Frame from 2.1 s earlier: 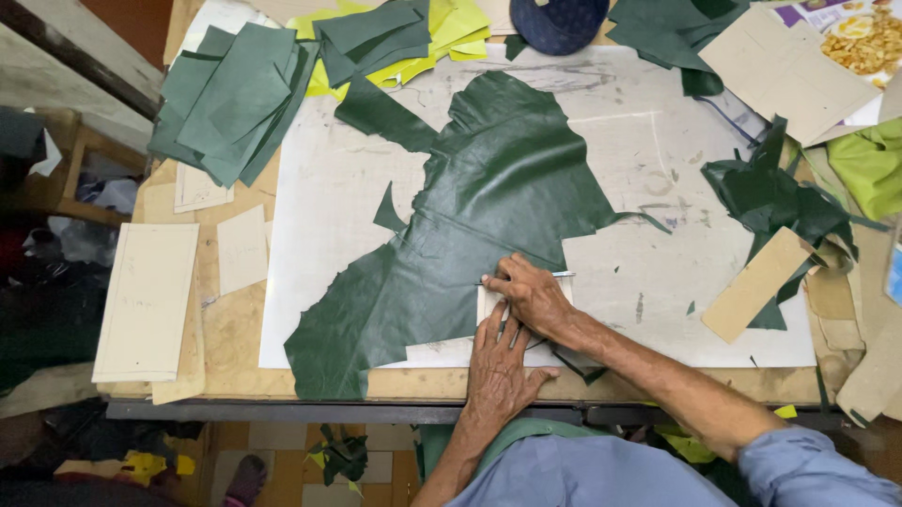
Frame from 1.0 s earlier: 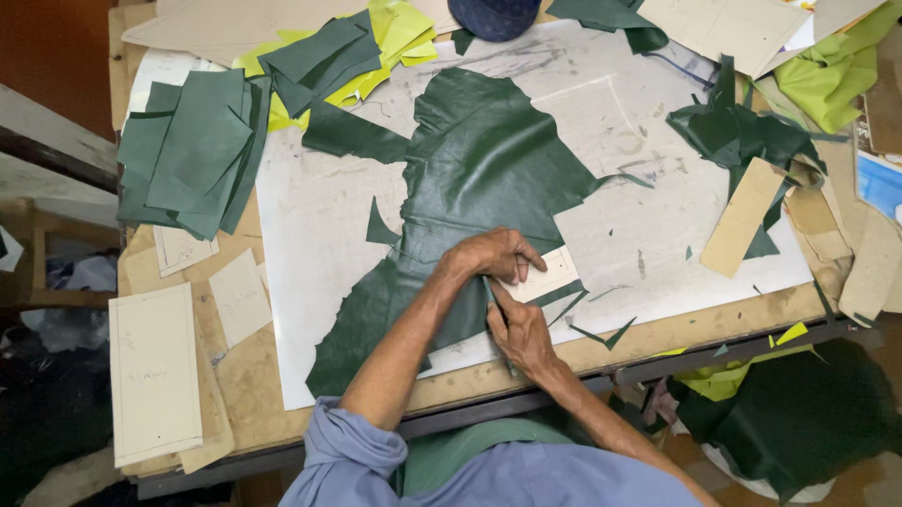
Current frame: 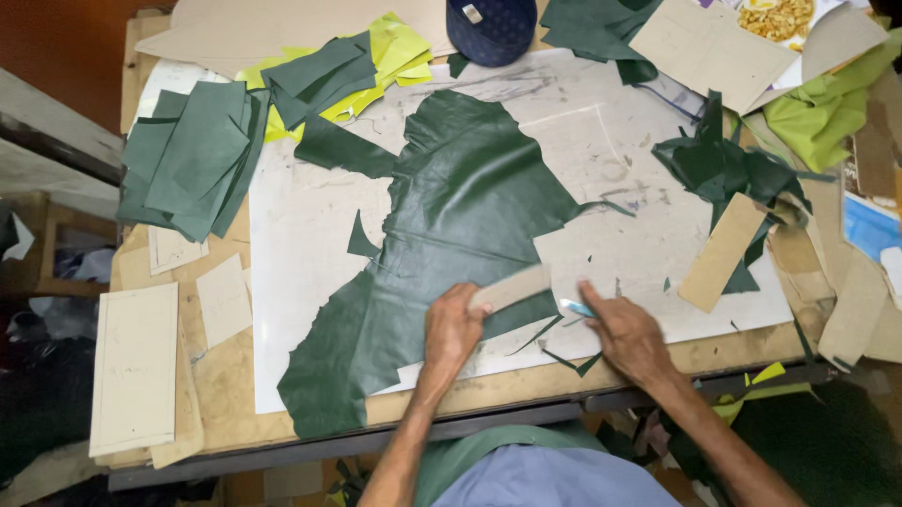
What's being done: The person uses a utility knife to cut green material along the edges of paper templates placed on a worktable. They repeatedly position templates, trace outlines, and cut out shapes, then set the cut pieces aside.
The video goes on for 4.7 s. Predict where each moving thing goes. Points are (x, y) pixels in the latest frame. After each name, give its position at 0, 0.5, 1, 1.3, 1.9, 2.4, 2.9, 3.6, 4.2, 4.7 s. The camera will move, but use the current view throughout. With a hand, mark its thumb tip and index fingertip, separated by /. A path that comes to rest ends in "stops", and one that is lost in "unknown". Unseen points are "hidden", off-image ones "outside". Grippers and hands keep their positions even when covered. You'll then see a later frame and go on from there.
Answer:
teal utility knife: (578, 308) hidden hidden hidden hidden hidden hidden (508, 355) (565, 273) (553, 252)
small cream paper template: (509, 290) (391, 261) (394, 264) (397, 263) (568, 113) (684, 63) stops
green leather rectangle: (516, 311) (565, 257) (568, 260) (563, 259) (582, 261) (615, 250) (538, 320) (448, 351) (517, 251) (498, 252)
left hand: (480, 304)/(473, 290) (405, 290)/(401, 276) (410, 292)/(404, 279) (408, 292)/(404, 277) (591, 156)/(577, 126) (675, 175)/(668, 171) (514, 328)/(509, 324) (417, 352)/(405, 339) (490, 262)/(478, 246) (468, 272)/(451, 251)
right hand: (583, 320)/(576, 285) (624, 273)/(594, 249) (622, 281)/(596, 258) (617, 280)/(591, 257) (639, 289)/(617, 257) (653, 282)/(635, 251) (603, 326)/(571, 314) (534, 366)/(509, 335) (546, 259)/(539, 251) (537, 259)/(538, 261)

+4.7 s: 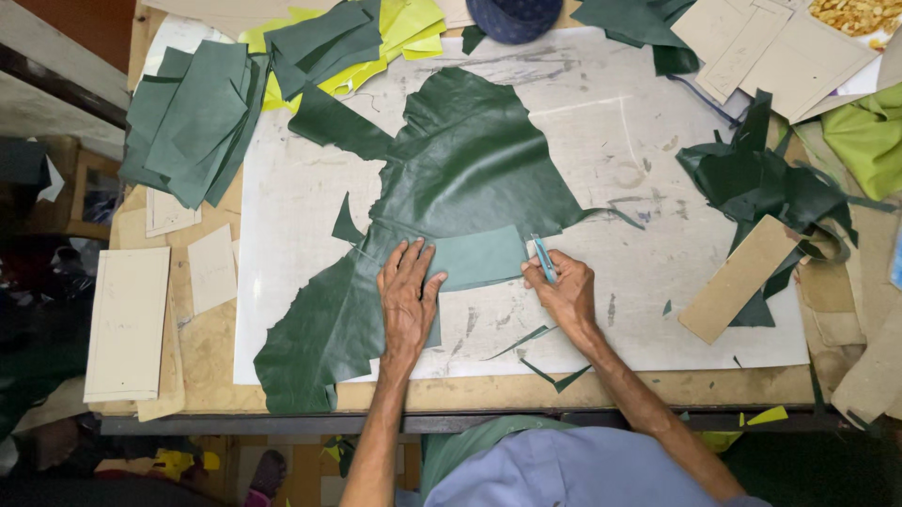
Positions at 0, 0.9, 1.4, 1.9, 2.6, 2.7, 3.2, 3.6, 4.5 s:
teal utility knife: (544, 261) (545, 266) (762, 224) (550, 191) (534, 214) (537, 226) (572, 247) (578, 268) (653, 328)
green leather rectangle: (476, 259) (478, 261) (687, 234) (697, 234) stops
large dark green leather hide: (430, 218) (430, 218) (431, 223) (438, 227) (407, 286) (395, 284) (430, 234) (439, 240) (416, 238)
left hand: (445, 276)/(430, 251) (423, 265)/(424, 251) (326, 321)/(294, 313) (350, 295)/(330, 270) (236, 228)/(236, 213) (235, 200)/(238, 184) (459, 265)/(441, 234) (448, 274)/(421, 232) (278, 300)/(246, 281)
right hand: (525, 267)/(527, 268) (532, 271)/(538, 271) (732, 237)/(744, 234) (538, 210)/(553, 221) (517, 237)/(541, 216) (522, 244)/(537, 240) (558, 252)/(582, 259) (545, 279)/(568, 291) (622, 331)/(635, 322)

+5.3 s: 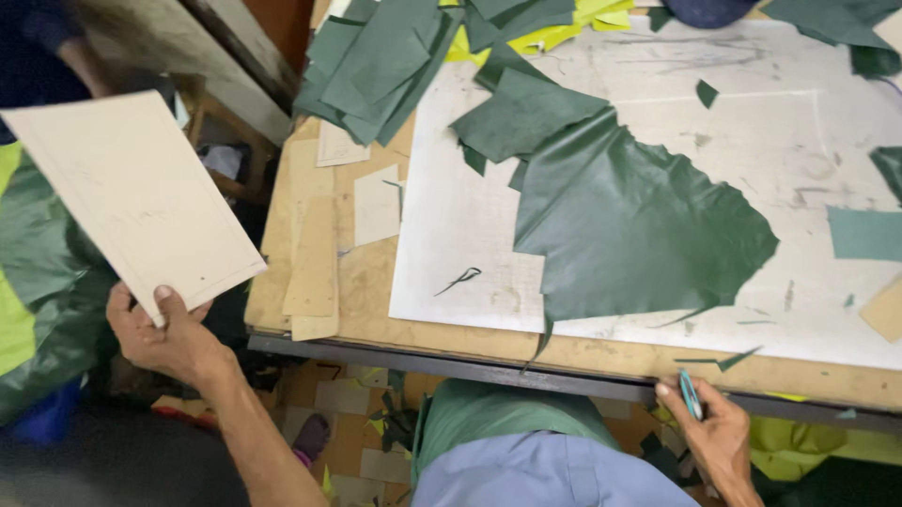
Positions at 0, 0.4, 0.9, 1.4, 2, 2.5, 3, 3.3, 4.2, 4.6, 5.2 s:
teal utility knife: (691, 396) (741, 336) (731, 289) (759, 294) (740, 304) (744, 306) (744, 300) (745, 298) (809, 273) (742, 292) (749, 286)
large cream paper template: (138, 200) (620, 297) (625, 262) (622, 264) (627, 264) (627, 266) (630, 267) (629, 266) (628, 264) (635, 264) (636, 259)
left hand: (189, 281)/(167, 269) (524, 281)/(537, 252) (535, 258)/(532, 226) (542, 281)/(539, 250) (549, 282)/(548, 242) (545, 284)/(542, 233) (551, 289)/(547, 241) (568, 313)/(552, 251) (566, 310)/(565, 261) (580, 316)/(565, 252) (586, 325)/(574, 254)
right hand: (665, 394)/(667, 386) (718, 320)/(720, 302) (701, 288)/(726, 274) (729, 294)/(738, 282) (711, 304)/(718, 288) (711, 308)/(716, 291) (714, 303)/(721, 289) (711, 301)/(719, 285) (814, 289)/(812, 268) (722, 302)/(729, 279) (723, 296)/(730, 276)

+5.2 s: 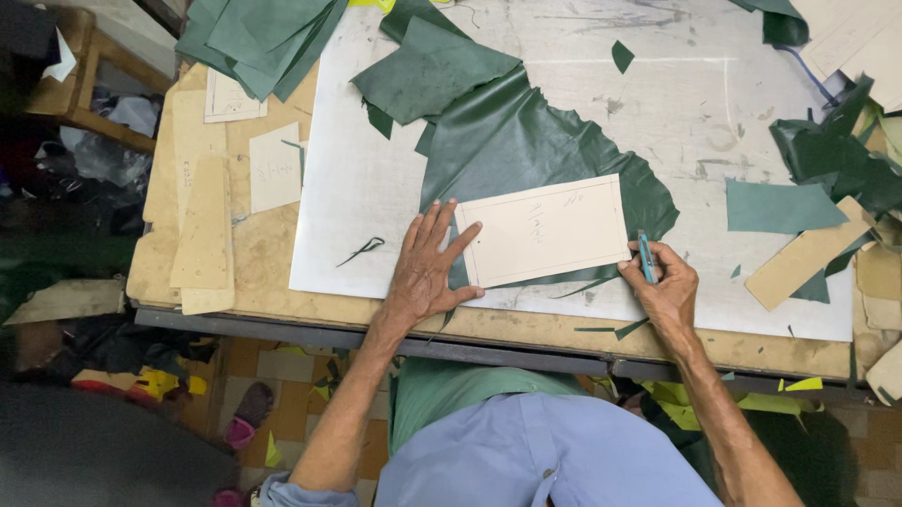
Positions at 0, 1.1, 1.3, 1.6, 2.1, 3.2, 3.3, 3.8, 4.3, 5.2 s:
teal utility knife: (645, 258) hidden hidden hidden (690, 274) (531, 291) (516, 290) (448, 216) (517, 227) (641, 246)
left hand: (486, 299)/(476, 226) (470, 274)/(484, 237) (464, 268)/(490, 235) (456, 265)/(490, 238) (454, 266)/(488, 238) (475, 204)/(485, 214) (477, 205)/(488, 215) (479, 206)/(503, 215) (481, 198)/(508, 213) (497, 270)/(485, 250)
right hand: (622, 267)/(630, 247) (509, 306)/(469, 281) (506, 302)/(466, 279) (567, 290)/(527, 267) (674, 279)/(642, 257) (522, 275)/(524, 266) (507, 270)/(509, 256) (450, 230)/(449, 204) (472, 318)/(471, 274) (632, 260)/(629, 232)

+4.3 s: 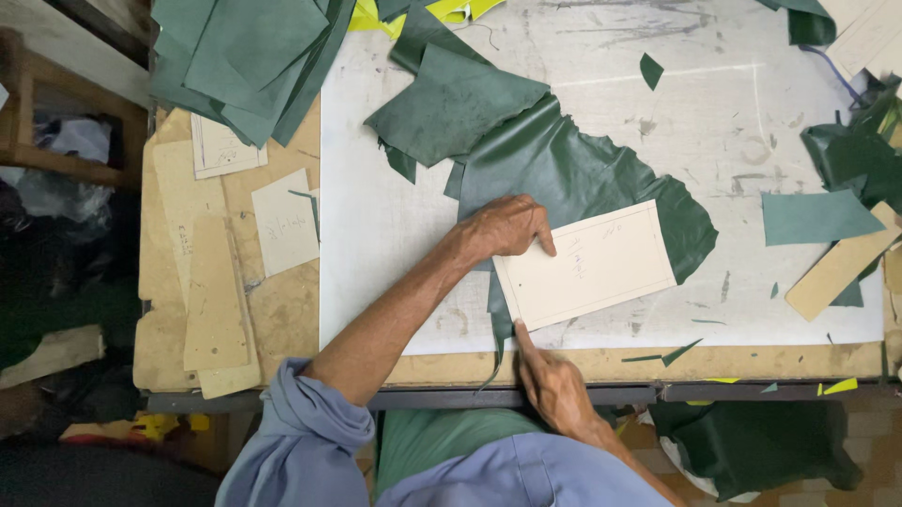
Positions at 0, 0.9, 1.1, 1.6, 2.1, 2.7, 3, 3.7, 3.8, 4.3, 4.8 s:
teal utility knife: (569, 270) (693, 277) (686, 277) (730, 293) (693, 286) (705, 285) (743, 223) (692, 286) (693, 286) (696, 282) (702, 282)
left hand: (522, 236)/(553, 250) (560, 324)/(544, 303) (560, 331)/(543, 310) (628, 270)/(630, 244) (668, 257)/(657, 216) (684, 266)/(660, 216) (673, 263)/(671, 225) (536, 344)/(531, 322) (535, 345)/(535, 321) (535, 350)/(540, 324) (531, 353)/(536, 324)
right hand: (525, 363)/(521, 319) (685, 292)/(678, 262) (686, 287)/(678, 256) (708, 278)/(699, 261) (675, 285)/(677, 297) (680, 282)/(686, 296) (717, 218)/(722, 216) (678, 298)/(669, 271) (677, 299)/(670, 271) (678, 294)/(675, 267) (682, 294)/(679, 269)

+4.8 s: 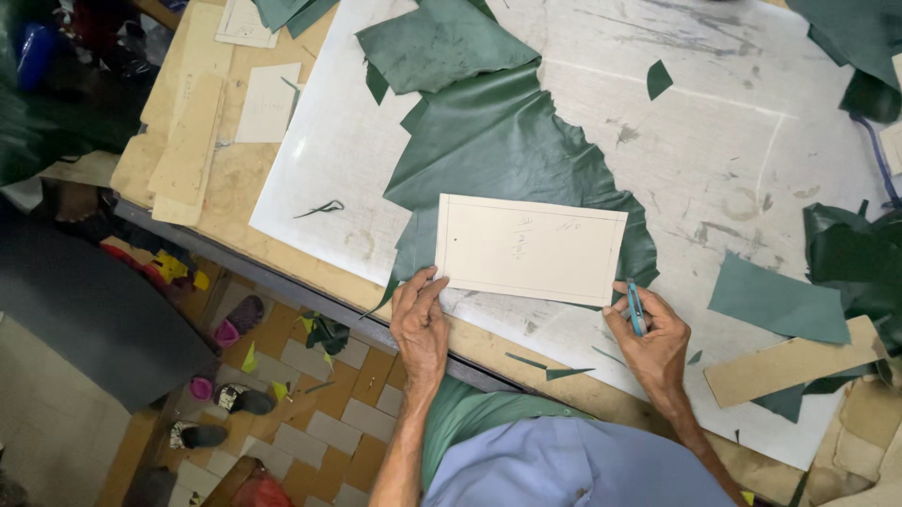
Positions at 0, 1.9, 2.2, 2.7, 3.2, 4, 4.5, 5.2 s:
teal utility knife: (634, 307) hidden (603, 290) hidden hidden hidden (616, 244) (515, 196)
left hand: (431, 305)/(444, 279) (559, 246)/(594, 224) (515, 262)/(561, 240) (525, 277)/(557, 250) (525, 273)/(562, 257) (519, 279)/(554, 248) (528, 290)/(522, 248) (523, 275)/(522, 246)

